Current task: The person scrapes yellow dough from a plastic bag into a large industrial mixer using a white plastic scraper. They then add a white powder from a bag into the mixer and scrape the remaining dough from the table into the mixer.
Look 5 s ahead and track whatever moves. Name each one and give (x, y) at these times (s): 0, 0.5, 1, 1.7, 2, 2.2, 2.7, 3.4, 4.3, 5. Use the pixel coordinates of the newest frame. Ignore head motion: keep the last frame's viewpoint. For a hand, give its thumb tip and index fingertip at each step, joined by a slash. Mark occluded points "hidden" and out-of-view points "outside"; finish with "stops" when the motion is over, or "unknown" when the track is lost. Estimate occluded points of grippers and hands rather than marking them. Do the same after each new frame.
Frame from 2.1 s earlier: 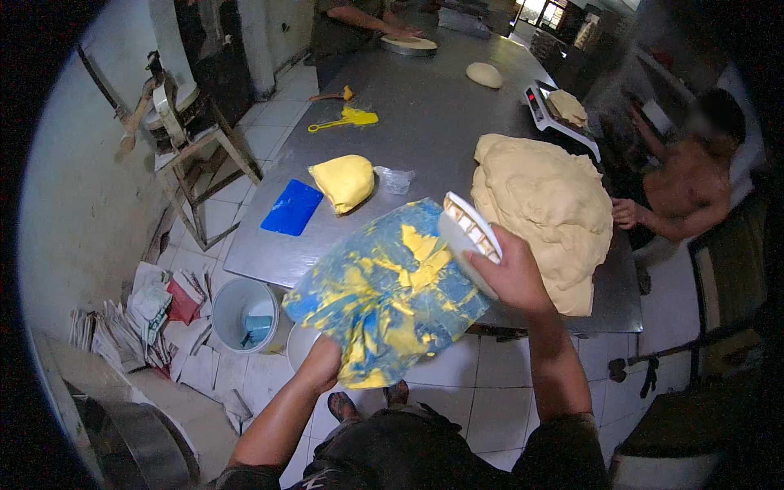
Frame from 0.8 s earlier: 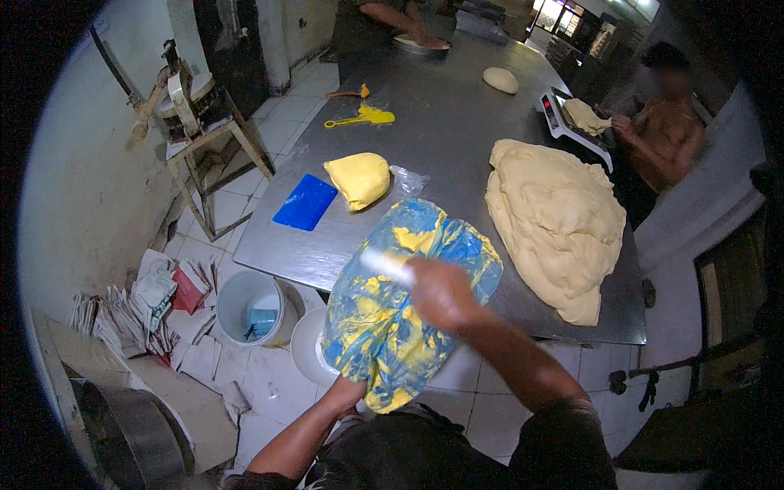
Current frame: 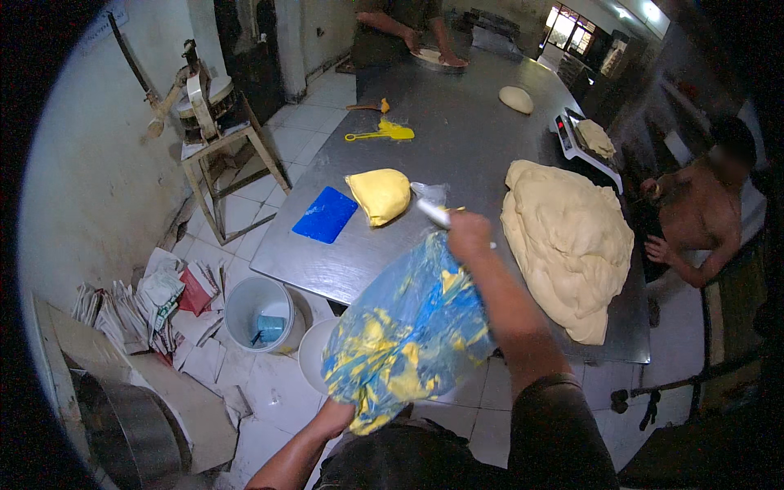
blue plastic bag: (404, 331) (409, 310) (425, 292) (413, 287) (413, 287) (413, 287) (413, 287) (413, 287) (415, 296) (401, 323)
white plastic scraper: (436, 214) (408, 270) (491, 205) (87, 340) hidden hidden (94, 428) (555, 320) (413, 314) (463, 228)
left hand: (361, 390)/(367, 379) (370, 391)/(373, 381) (395, 354)/(400, 351) (315, 404)/(324, 396) outside outside outside (336, 387)/(344, 383) (378, 367)/(377, 353) (358, 393)/(362, 381)
right hand: (454, 228)/(453, 219) (431, 285)/(431, 280) (498, 224)/(504, 213) (102, 357)/(73, 317) unknown

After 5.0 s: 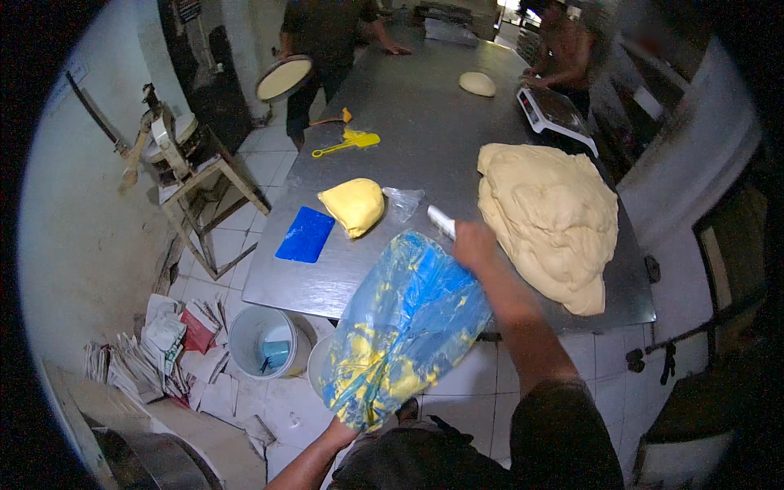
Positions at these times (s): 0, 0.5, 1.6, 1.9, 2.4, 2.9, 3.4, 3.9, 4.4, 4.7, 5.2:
blue plastic bag: (398, 328) (414, 301) (397, 338) (392, 337) (397, 329) (399, 319) (393, 320) (426, 274) (419, 309) (463, 303) (423, 185)
white plastic scraper: (443, 223) (450, 309) (420, 250) (372, 278) (427, 236) (407, 289) (433, 257) (441, 306) (537, 331) (618, 358) (631, 329)
left hand: (370, 403)/(371, 390) (403, 385)/(403, 373) (357, 411)/(361, 395) (355, 403)/(360, 391) (359, 395)/(361, 379) (359, 385)/(365, 377) (369, 396)/(374, 388) (360, 300)/(360, 293) (425, 272)/(431, 251) (440, 280)/(444, 270) (304, 102)/(301, 112)
right hand: (456, 240)/(459, 232) (470, 327)/(468, 314) (434, 268)/(435, 258) (405, 277)/(408, 267) (444, 256)/(446, 250) (433, 307)/(428, 300) (458, 278)/(456, 270) (459, 318)/(459, 309) (540, 343)/(546, 322) (605, 364)/(616, 359) (616, 336)/(627, 328)

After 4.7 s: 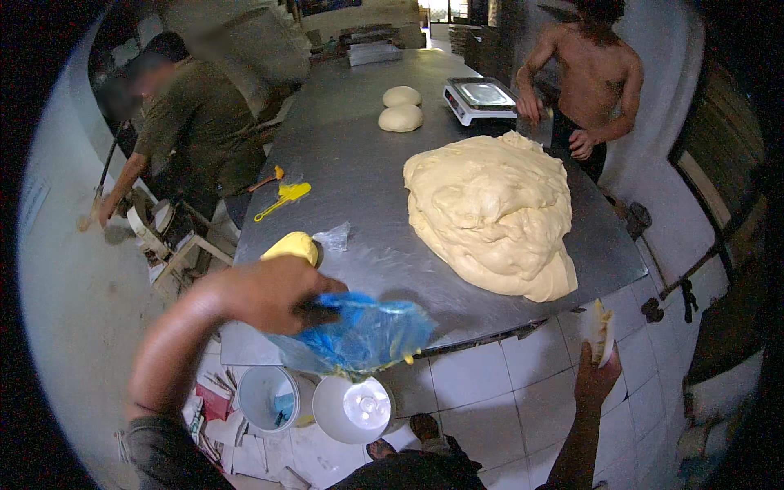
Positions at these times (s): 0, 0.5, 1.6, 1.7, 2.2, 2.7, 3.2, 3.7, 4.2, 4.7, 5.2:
blue plastic bag: (361, 333) (279, 243) (377, 351) (381, 351) (368, 362) (354, 380) (365, 365) (358, 371) (368, 360) (315, 345) (341, 292)
white plastic scraper: (600, 333) (601, 301) (365, 316) (356, 347) (321, 327) (326, 284) (347, 323) (355, 273) (417, 237) (468, 230) (493, 259)
left hand: (328, 318)/(337, 306) (176, 212)/(187, 212) (360, 419)/(369, 422) (365, 424)/(372, 427) (347, 427)/(356, 429) (328, 437)/(338, 436) (330, 430)/(336, 424) (327, 435)/(333, 431) (325, 432)/(328, 423) (270, 334)/(278, 321) (298, 358)/(296, 349)
right hand: (585, 344)/(599, 334) (584, 313)/(597, 300) (391, 330)/(389, 319) (383, 347)/(378, 339) (342, 335)/(341, 326) (346, 296)/(346, 290) (373, 339)/(371, 328) (379, 270)/(384, 260) (426, 256)/(434, 247) (461, 255)/(472, 236) (482, 283)/(487, 263)

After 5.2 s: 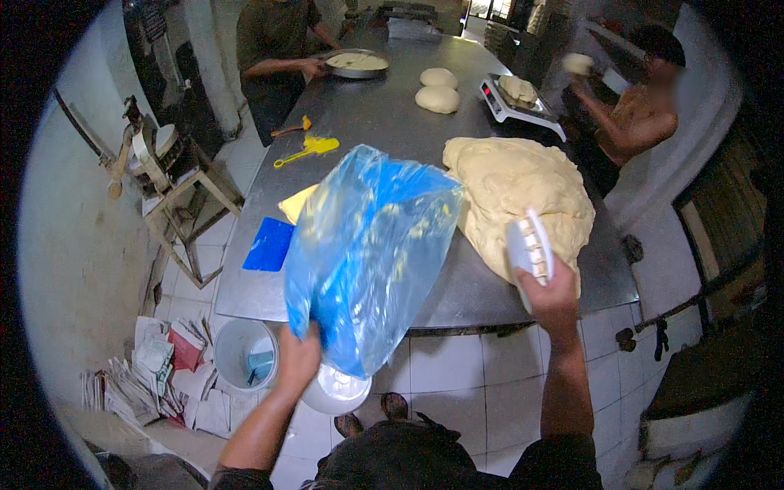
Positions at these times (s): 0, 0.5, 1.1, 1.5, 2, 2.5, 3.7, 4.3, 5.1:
blue plastic bag: (368, 255) (370, 303) (364, 296) (357, 328) (370, 305) (406, 164) (396, 288) (376, 317) (380, 315)
white plastic scraper: (530, 251) (370, 345) (462, 251) (368, 269) (395, 198) (550, 238) (410, 275) (435, 221) (394, 207)
left hand: (310, 318)/(307, 308) (324, 382)/(327, 376) (330, 330)/(331, 328) (311, 385)/(313, 378) (330, 364)/(334, 359) (366, 112)/(380, 112) (354, 355)/(361, 354) (324, 383)/(326, 378) (331, 386)/(335, 383)
right hand: (517, 271)/(523, 254) (396, 354)/(390, 341) (473, 275)/(468, 254) (392, 284)/(390, 274) (406, 220)/(411, 205) (540, 246)/(547, 235) (426, 292)/(429, 282) (441, 241)/(447, 232) (402, 223)/(406, 217)

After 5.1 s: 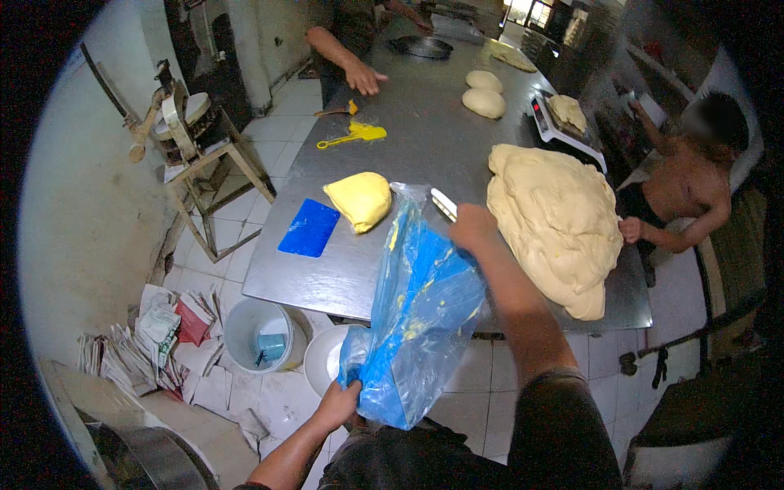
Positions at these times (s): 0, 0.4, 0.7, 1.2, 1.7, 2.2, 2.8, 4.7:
blue plastic bag: (416, 312) (418, 331) (411, 317) (413, 310) (409, 338) (388, 338) (228, 341) hidden
white plastic scraper: (445, 206) (380, 229) (437, 222) (388, 311) (370, 281) (437, 212) (373, 258) outside
left hand: (358, 381)/(361, 378) (367, 388)/(365, 390) (366, 383)/(366, 387) (362, 383)/(362, 386) (355, 408)/(355, 412) (318, 407)/(320, 410) (168, 431)/(163, 420) unknown
right hand: (452, 224)/(456, 218) (402, 247)/(401, 243) (449, 247)/(455, 236) (419, 330)/(421, 319) (401, 295)/(399, 288) (451, 231)/(452, 220) (395, 265)/(395, 260) outside/(136, 483)

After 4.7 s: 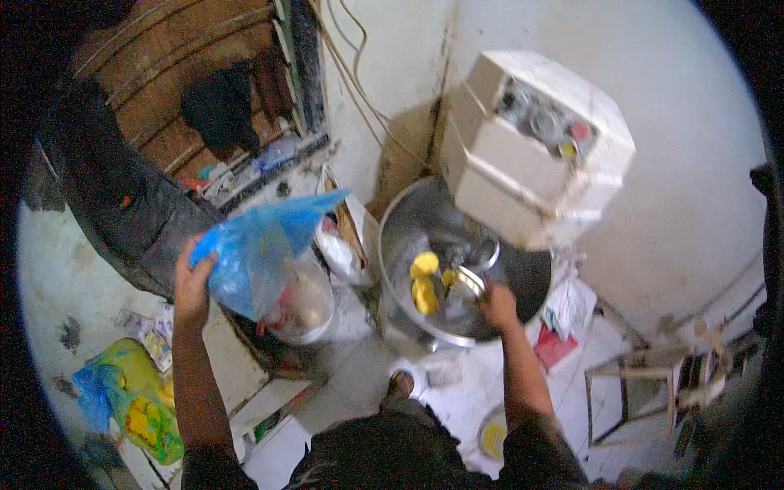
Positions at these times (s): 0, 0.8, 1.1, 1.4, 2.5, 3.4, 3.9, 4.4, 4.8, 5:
blue plastic bag: (260, 251) (321, 210) (342, 256) (367, 260) (343, 217) stops
white plastic scraper: (466, 287) (484, 309) (487, 338) (484, 372) (408, 258) (429, 190) (387, 164) (301, 289) (366, 282) (441, 339)
left hand: (214, 256)/(214, 241) (329, 224)/(325, 215) (362, 273)/(362, 272) (375, 269)/(374, 264) (416, 228)/(416, 222) (424, 170)/(420, 156) (374, 146)/(364, 136) (274, 281)/(264, 275) (342, 289)/(339, 276) (420, 336)/(424, 327)
right hand: (473, 297)/(484, 284) (489, 317)/(494, 308) (490, 343)/(500, 332) (487, 387)/(491, 370) (491, 273)/(470, 245) (472, 228)/(444, 201) (464, 261)/(435, 227) (464, 309)/(467, 291) (450, 312)/(474, 280) (429, 380)/(444, 349)

